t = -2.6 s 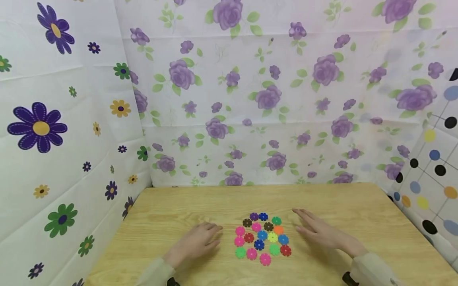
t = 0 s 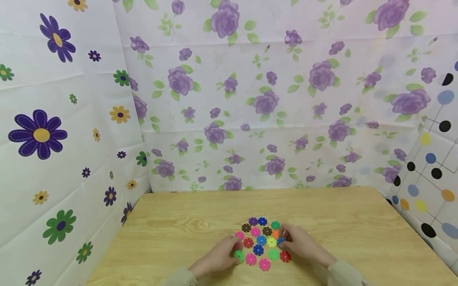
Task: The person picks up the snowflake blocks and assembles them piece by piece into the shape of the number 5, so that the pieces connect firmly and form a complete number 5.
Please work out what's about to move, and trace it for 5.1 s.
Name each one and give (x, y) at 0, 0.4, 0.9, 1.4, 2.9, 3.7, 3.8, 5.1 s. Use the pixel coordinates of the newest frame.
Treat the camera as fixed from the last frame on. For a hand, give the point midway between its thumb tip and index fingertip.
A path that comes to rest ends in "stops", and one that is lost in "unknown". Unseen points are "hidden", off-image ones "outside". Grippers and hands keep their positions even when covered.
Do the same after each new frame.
light green snowflake block: (240, 256) (238, 249) (238, 242) (241, 240) (253, 242) (256, 245) (256, 247) (246, 244)
light blue snowflake block: (281, 242) (278, 240) (272, 235) (264, 237) (260, 240) (261, 240) (262, 240) (253, 242)
left hand: (239, 254) (239, 248) (236, 241) (239, 239) (250, 240) (253, 243) (253, 244) (243, 243)
right hand: (275, 240) (272, 235) (268, 232) (262, 232) (260, 238) (263, 241) stops

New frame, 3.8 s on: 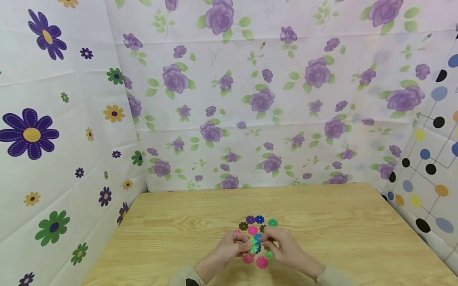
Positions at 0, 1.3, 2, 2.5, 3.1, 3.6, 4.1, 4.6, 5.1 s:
light green snowflake block: (253, 245) (243, 242) (244, 242) (245, 244) (243, 227) (245, 224) (247, 225) (249, 230) (252, 229)
light blue snowflake block: (258, 238) (250, 240) (251, 241) (252, 243) (250, 225) (253, 223) (255, 223) (256, 229) (260, 229)
light green snowflake block: (270, 254) (270, 254) (270, 254) (269, 252) (268, 229) (266, 222) (265, 223) (266, 227) (269, 227)
left hand: (250, 242) (240, 242) (243, 242) (244, 244) (240, 226) (243, 224) (244, 226) (246, 230) (250, 228)
right hand: (259, 240) (263, 240) (264, 249) (265, 248) (265, 225) (263, 218) (262, 219) (262, 224) (265, 224)

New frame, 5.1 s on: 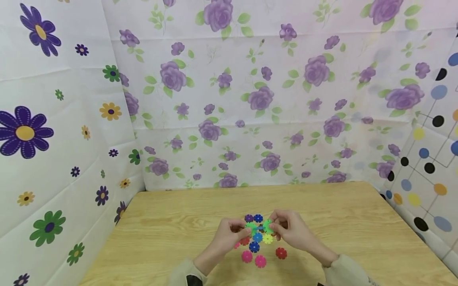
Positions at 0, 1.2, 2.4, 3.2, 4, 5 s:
light green snowflake block: (251, 228) (246, 226) (242, 221) (232, 225) (231, 226) (233, 228)
light blue snowflake block: (258, 228) (254, 226) (250, 223) (240, 226) (239, 227) (241, 229)
light green snowflake block: (268, 226) (262, 226) (258, 223) (248, 226) (247, 228) (249, 230)
left hand: (249, 227) (245, 227) (251, 221) (241, 222) (240, 224) (242, 228)
right hand: (264, 224) (259, 223) (255, 220) (262, 224) (264, 237) (263, 236)

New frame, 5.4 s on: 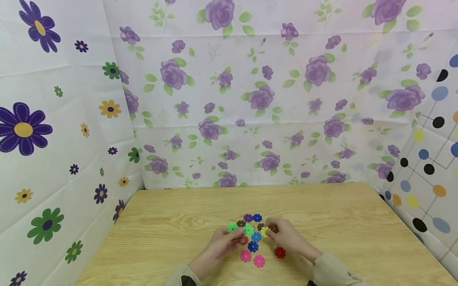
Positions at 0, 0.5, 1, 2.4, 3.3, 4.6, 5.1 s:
yellow snowflake block: (265, 232) (260, 231) (258, 230) (259, 231) (256, 232) (253, 227) (251, 226)

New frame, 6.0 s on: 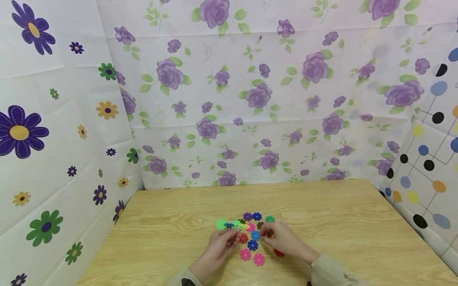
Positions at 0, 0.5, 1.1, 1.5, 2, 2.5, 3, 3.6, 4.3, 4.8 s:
dark blue snowflake block: (253, 245) (253, 245) (253, 245) (256, 245) (260, 239) (257, 233) (256, 233) (255, 233) (254, 234) (252, 223)
right hand: (257, 235) (253, 239) (248, 242) (251, 243) (254, 233) (253, 227) (252, 229) (251, 229) (250, 229) (250, 216)

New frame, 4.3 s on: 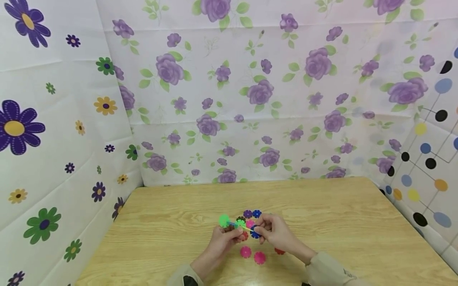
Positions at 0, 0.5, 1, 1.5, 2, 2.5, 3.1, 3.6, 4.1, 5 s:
light green snowflake block: (224, 221) (222, 220) (227, 223) (234, 226) (240, 239) (246, 253) (231, 229) (226, 222) (231, 220) (234, 219)
light blue snowflake block: (232, 223) (229, 220) (234, 222) (241, 222) (245, 233) (248, 243) (230, 221) (223, 214) (228, 213) (233, 212)
light green snowflake block: (240, 225) (238, 219) (242, 219) (248, 220) (251, 227) (250, 234) (228, 213) (221, 207) (226, 206) (231, 205)
yellow snowflake block: (247, 230) (245, 220) (250, 218) (256, 217) (256, 221) (253, 226) (226, 205) (219, 200) (224, 200) (230, 199)
dark blue snowflake block: (255, 232) (253, 221) (258, 217) (264, 214) (263, 216) (255, 217) (225, 197) (217, 192) (222, 193) (228, 192)
pink snowflake block: (260, 257) (260, 257) (260, 257) (260, 257) (260, 257) (260, 257) (260, 257) (260, 257) (259, 259) (259, 239)
left hand: (239, 227) (237, 221) (242, 224) (230, 227) (237, 245) (242, 255) (232, 230) (227, 222) (231, 222) (233, 220)
right hand: (251, 227) (250, 214) (255, 211) (259, 208) (258, 209) (258, 212) (255, 241) (253, 254) (254, 256) (254, 240)

